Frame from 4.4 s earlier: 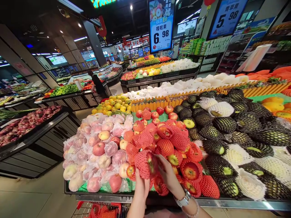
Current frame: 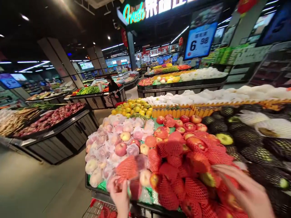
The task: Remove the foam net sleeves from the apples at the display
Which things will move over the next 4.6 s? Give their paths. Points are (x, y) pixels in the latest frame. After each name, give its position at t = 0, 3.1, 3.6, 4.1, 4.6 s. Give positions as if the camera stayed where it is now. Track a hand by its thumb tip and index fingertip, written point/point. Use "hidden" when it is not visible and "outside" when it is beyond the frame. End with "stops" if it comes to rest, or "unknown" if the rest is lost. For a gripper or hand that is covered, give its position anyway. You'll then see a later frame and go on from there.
pale yellow apple: hidden (162, 122) (181, 133) (178, 168) (175, 173)
red foam net sleeve: (127, 169) (281, 194) (256, 186) (211, 182) (191, 183)
left hand: (124, 178)/(117, 179) (164, 120)/(161, 119) (181, 129)/(174, 124) (171, 164)/(169, 154) (172, 168)/(171, 163)
right hand: (216, 178)/(208, 172) (288, 199)/(282, 190) (261, 194)/(246, 192) (213, 181)/(206, 190) (191, 191)/(175, 177)

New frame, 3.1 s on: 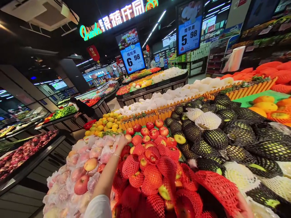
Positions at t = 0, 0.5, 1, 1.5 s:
pale yellow apple: (128, 138) (127, 156) (120, 205) (117, 212)
red foam net sleeve: (218, 190) (194, 193) (152, 210) outside
left hand: (129, 135)/(127, 134) (120, 156)/(123, 146) (107, 206)/(118, 184) (110, 210)/(119, 197)
right hand: (220, 195)/(220, 184) (196, 203)/(190, 201) (151, 209)/outside outside

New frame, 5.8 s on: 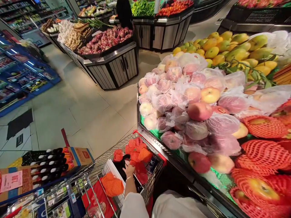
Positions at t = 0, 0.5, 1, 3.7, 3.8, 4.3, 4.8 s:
red foam net sleeve: (118, 155) (127, 147) outside hidden hidden outside outside
left hand: (136, 160)/(134, 160) (129, 148)/(122, 146) outside unknown

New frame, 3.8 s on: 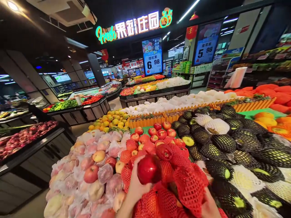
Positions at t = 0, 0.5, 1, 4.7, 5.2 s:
dark red apple: (149, 169) (144, 193) (146, 199) hidden hidden
red foam net sleeve: (191, 186) (156, 203) (151, 204) outside hidden
left hand: (153, 178)/(144, 156) (150, 198)/(144, 180) (143, 209)/(142, 184) outside outside
right hand: (186, 196)/(187, 181) (168, 217)/(152, 206) (161, 213)/(150, 196) unknown

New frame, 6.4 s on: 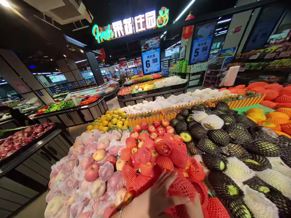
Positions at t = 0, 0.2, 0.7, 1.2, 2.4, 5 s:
red apple with yellow patch: hidden hidden hidden (153, 124) (152, 182) (149, 188)
red foam net sleeve: (182, 193) (192, 188) (211, 179) (210, 179) (156, 183) (147, 187)
left hand: outside/(186, 199) (155, 145)/(157, 136) (158, 137)/(158, 133) (155, 128)/(151, 118) (149, 185)/(146, 167) (137, 182)/(139, 174)

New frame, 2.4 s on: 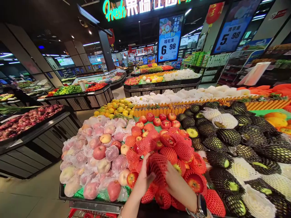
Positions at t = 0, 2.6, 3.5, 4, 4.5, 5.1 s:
red apple with yellow patch: (156, 167) (151, 171) (150, 173) (156, 179) (145, 174) (158, 178)
red foam net sleeve: (159, 168) (150, 170) (150, 175) (155, 179) (146, 176) (158, 178)
left hand: (154, 168)/(151, 153) (141, 165)/(142, 158) (142, 165)/(149, 162) (144, 172)/(156, 171) (137, 169)/(145, 163) (163, 191)/(150, 164)
right hand: (163, 178)/(153, 167) (167, 172)/(159, 167) (161, 181)/(157, 161) (151, 187)/(154, 164) (150, 193)/(150, 165) (160, 182)/(154, 164)

